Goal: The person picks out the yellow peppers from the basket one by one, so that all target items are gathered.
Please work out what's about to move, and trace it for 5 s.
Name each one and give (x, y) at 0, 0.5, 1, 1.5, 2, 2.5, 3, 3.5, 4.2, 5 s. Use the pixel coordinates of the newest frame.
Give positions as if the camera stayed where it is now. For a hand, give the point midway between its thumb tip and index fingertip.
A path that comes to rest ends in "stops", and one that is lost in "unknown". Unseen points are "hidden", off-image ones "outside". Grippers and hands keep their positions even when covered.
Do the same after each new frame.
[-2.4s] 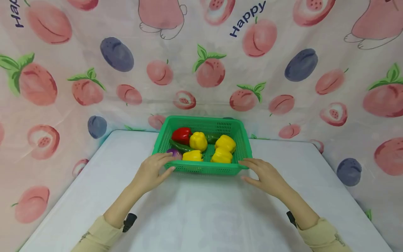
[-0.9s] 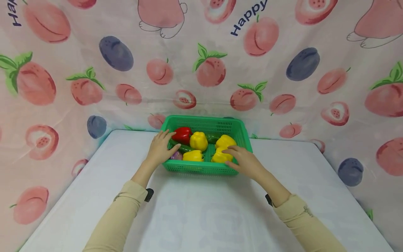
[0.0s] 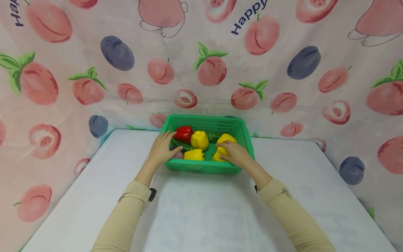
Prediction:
yellow bell pepper: (221, 155) (222, 154) (221, 154) (220, 155) (221, 154) (221, 152) (225, 148) (228, 145) (239, 146) (258, 147)
right hand: (218, 151) (218, 152) (219, 153) (219, 154) (219, 154) (220, 151) (224, 144) (229, 139) (239, 140) (259, 139)

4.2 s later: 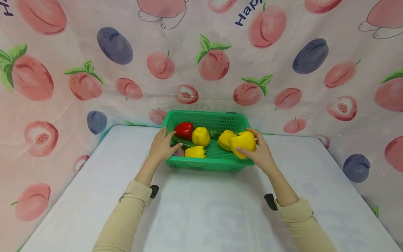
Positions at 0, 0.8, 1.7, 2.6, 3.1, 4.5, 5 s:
yellow bell pepper: (243, 144) (262, 145) (271, 143) (263, 143) stops
right hand: (242, 138) (263, 136) (274, 135) (262, 137) (260, 139) (260, 136) (257, 130)

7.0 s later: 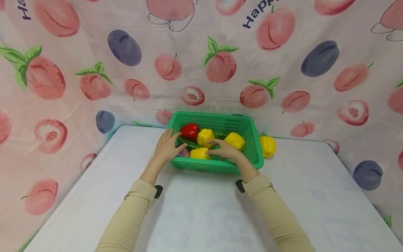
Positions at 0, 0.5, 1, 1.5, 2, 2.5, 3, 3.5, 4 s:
yellow bell pepper: (200, 154) (200, 154) (199, 153) (200, 153) (204, 150) (211, 145) (217, 144) (225, 144) (236, 142)
right hand: (207, 148) (204, 149) (205, 152) (206, 152) (207, 147) (214, 141) (220, 138) (227, 135) (239, 134)

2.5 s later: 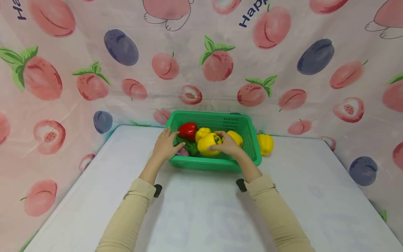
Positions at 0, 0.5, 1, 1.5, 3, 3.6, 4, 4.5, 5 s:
yellow bell pepper: (209, 144) (215, 142) (222, 143) (234, 140) (260, 144) (265, 144) (269, 144) (277, 145) (281, 147)
right hand: (212, 140) (218, 136) (225, 134) (237, 132) (269, 138) (270, 134) (274, 135) (283, 134) (286, 136)

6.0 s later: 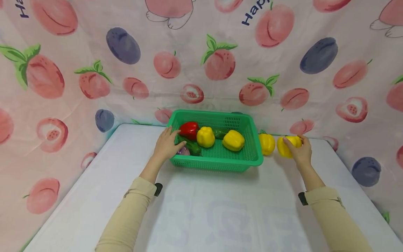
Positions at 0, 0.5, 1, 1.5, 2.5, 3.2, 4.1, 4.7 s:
right hand: (292, 136) (291, 137) (289, 138) (286, 139) (288, 139) (288, 136) (269, 126) (248, 121)

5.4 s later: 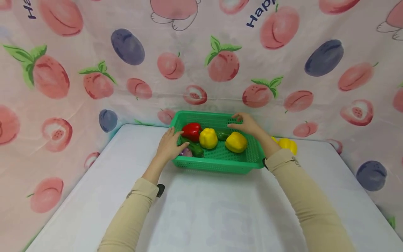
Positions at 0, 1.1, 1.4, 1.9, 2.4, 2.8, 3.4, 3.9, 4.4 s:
right hand: (231, 122) (212, 124) (210, 126) (207, 132) (207, 137) (206, 138) (208, 137) (212, 133) (215, 131)

